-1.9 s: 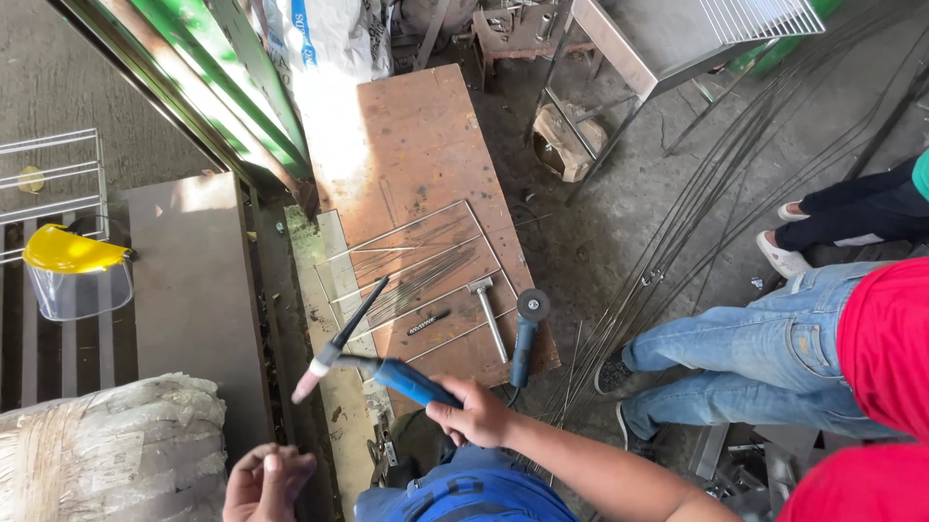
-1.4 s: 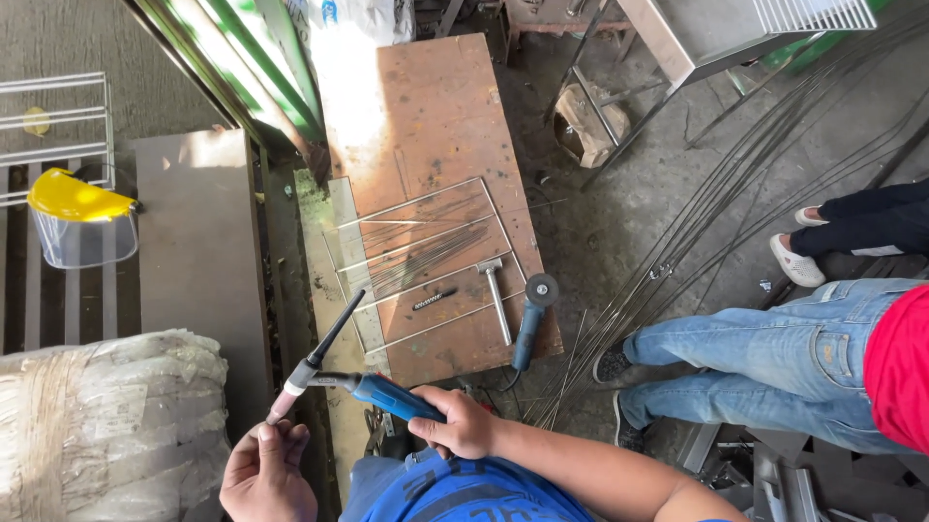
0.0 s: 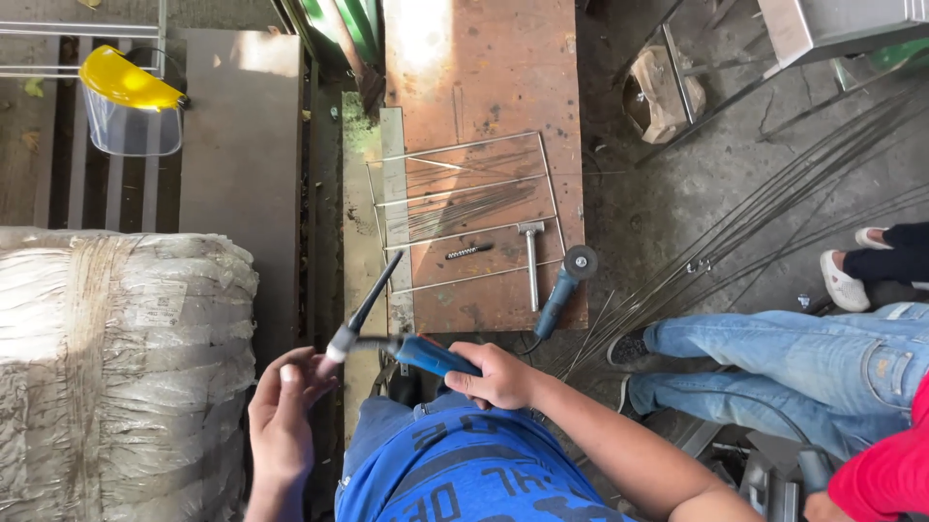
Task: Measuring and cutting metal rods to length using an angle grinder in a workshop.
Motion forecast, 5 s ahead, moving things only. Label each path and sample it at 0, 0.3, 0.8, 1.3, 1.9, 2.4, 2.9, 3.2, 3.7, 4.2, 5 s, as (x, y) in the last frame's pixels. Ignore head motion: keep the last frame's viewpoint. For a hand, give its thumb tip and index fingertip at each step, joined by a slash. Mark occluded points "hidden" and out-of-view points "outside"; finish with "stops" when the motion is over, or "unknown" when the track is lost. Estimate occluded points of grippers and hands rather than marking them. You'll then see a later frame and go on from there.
blue-handled TIG welding torch: (411, 351) (406, 399) (417, 326) (392, 332) (394, 333) (397, 344) (395, 378) (399, 411) (412, 429) (434, 413) (492, 311)
thin tungsten electrode: hidden hidden hidden hidden (288, 345) (303, 359) (307, 381) (313, 407) (326, 413) (347, 402) (420, 326)
left hand: (289, 370)/(312, 354) (355, 381)/(376, 381) (314, 337)/(319, 330) (284, 343)/(297, 345) (271, 353)/(289, 363) (296, 369)/(302, 366) (300, 391)/(305, 386) (315, 422)/(315, 412) (285, 430)/(308, 442) (332, 410)/(333, 421) (409, 335)/(414, 332)
right hand: (445, 378)/(453, 378) (447, 411)/(459, 402) (439, 361)/(449, 366) (416, 368)/(425, 373) (421, 374)/(429, 362) (425, 383)/(433, 380) (416, 420)/(431, 423) (417, 455)/(428, 455) (424, 474)/(435, 484) (446, 455)/(448, 453) (514, 337)/(512, 341)

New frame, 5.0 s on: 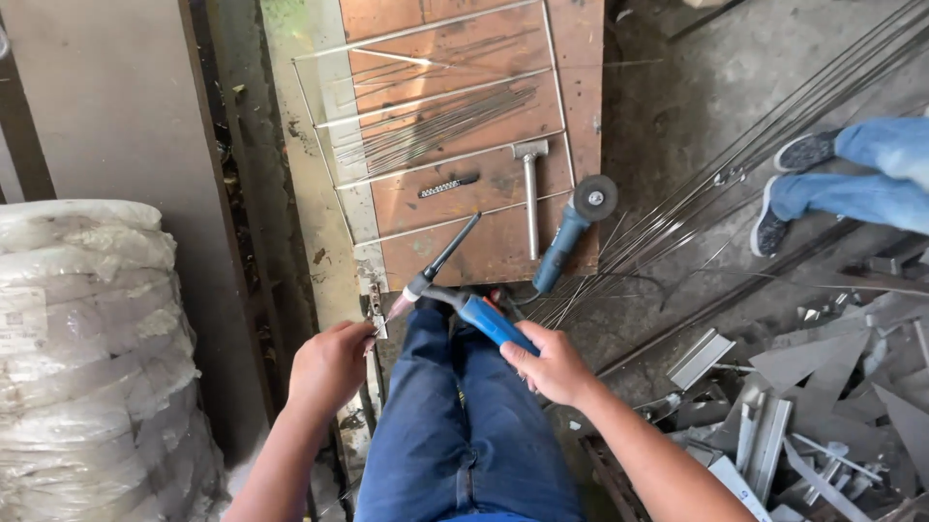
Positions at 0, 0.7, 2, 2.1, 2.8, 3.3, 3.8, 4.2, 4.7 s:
blue-handled TIG welding torch: (476, 310) (441, 150) (455, 151) stops
thin tungsten electrode: (380, 328) (351, 298) (644, 343) (665, 349) (645, 397) (590, 386) stops
blue angle grinder: (572, 229) (572, 229) (568, 231) (571, 225) (538, 436) (496, 441) (490, 451) stops
left hand: (367, 343)/(373, 335) (349, 317)/(356, 316) (585, 232)/(554, 224) (583, 234)/(556, 227) (564, 455)/(525, 426) (543, 446)/(502, 420) (533, 453)/(495, 427) stops
right hand: (506, 344)/(504, 345) (425, 181)/(436, 191) (649, 357)/(642, 346) (669, 362)/(664, 353) (673, 409)/(655, 400) (621, 385)/(605, 389) (612, 395)/(600, 393) (613, 398)/(600, 397) (622, 397)/(605, 396)

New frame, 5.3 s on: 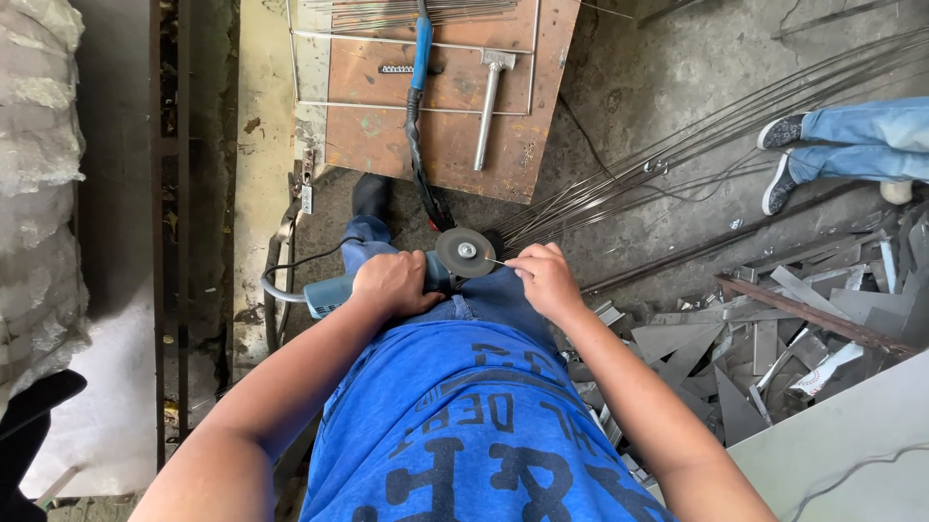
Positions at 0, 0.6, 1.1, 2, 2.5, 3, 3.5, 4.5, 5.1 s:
thin tungsten electrode: (498, 262) (502, 261) (502, 262) (508, 249) (505, 255) (507, 257) (508, 256) (546, 328) (549, 345)
blue angle grinder: (399, 281) (400, 280) (403, 278) (405, 275) (405, 275) (408, 276) (411, 275) (508, 171) (509, 148)
left hand: (440, 300)/(410, 275) (441, 300)/(412, 273) (442, 298)/(413, 273) (446, 294)/(415, 270) (446, 294)/(416, 269) (447, 295)/(418, 271) (449, 295)/(421, 270) (515, 181)/(495, 172) (522, 154)/(490, 144)
right hand: (518, 269)/(508, 267) (519, 270)/(510, 265) (519, 269)/(510, 265) (529, 263)/(515, 254) (527, 265)/(516, 259) (527, 266)/(519, 261) (533, 262)/(519, 263) (548, 340)/(543, 342) (549, 355)/(546, 355)

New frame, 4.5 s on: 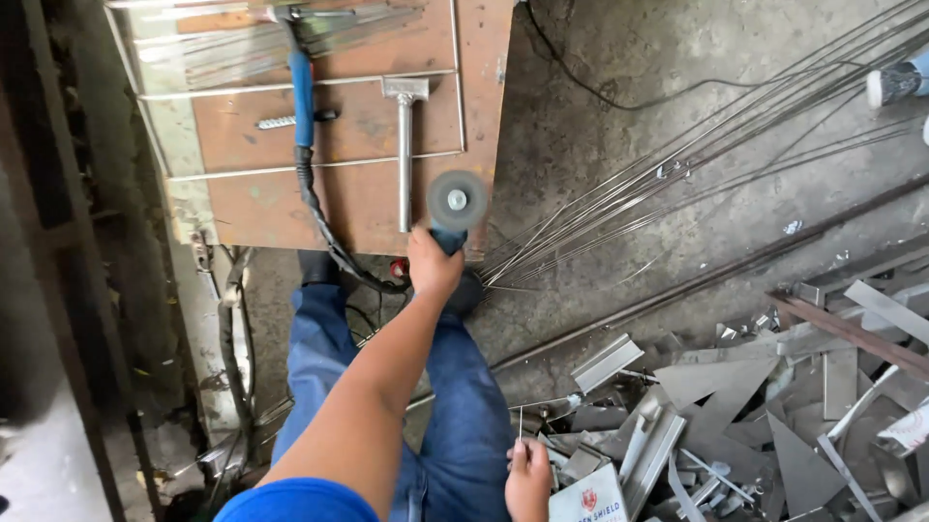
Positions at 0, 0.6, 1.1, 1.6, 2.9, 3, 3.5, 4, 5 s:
blue-handled TIG welding torch: (300, 70) (300, 70) (297, 76) (270, 129) outside outside outside outside outside
thin tungsten electrode: (520, 426) (534, 434) (489, 413) (441, 391) hidden hidden outside outside outside
blue angle grinder: (443, 244) (447, 209) stops
left hand: (459, 250)/(432, 241) (469, 212)/(429, 202) (320, 113)/(287, 112) (307, 185)/(296, 181) (206, 483)/(225, 468) (137, 468)/(166, 437) outside outside outside

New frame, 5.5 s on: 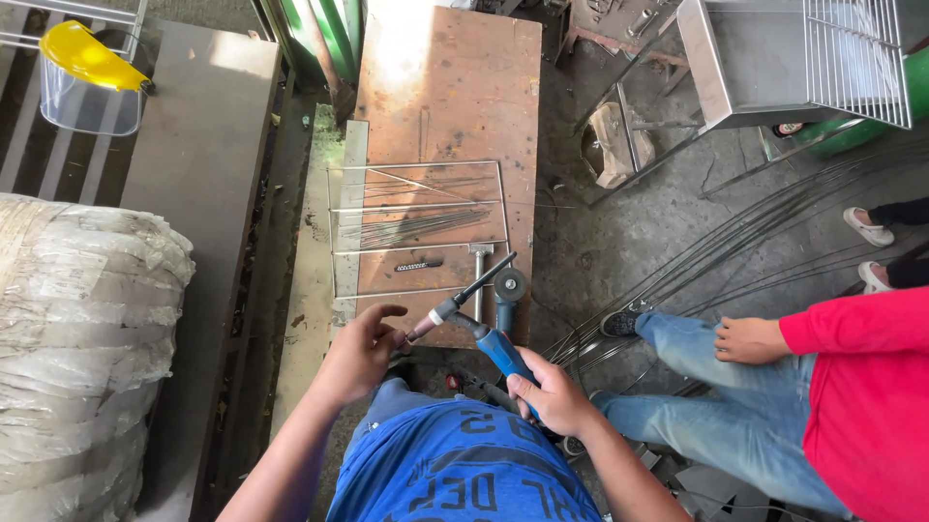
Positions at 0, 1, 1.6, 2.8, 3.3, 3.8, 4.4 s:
blue-handled TIG welding torch: (493, 344) (489, 339) (496, 341) (484, 360) (449, 375) (414, 375) (401, 368)
left hand: (398, 334)/(406, 313) (386, 323)/(404, 338) (404, 333)/(406, 342) (457, 328)/(437, 317) (430, 344)/(418, 339) (397, 339)/(373, 343) (379, 326)/(365, 343)
right hand: (510, 377)/(498, 344) (506, 372)/(494, 351) (511, 375)/(497, 359) (506, 387)/(493, 367) (470, 404)/(465, 383) (434, 402)/(424, 388) (423, 398)/(417, 394)

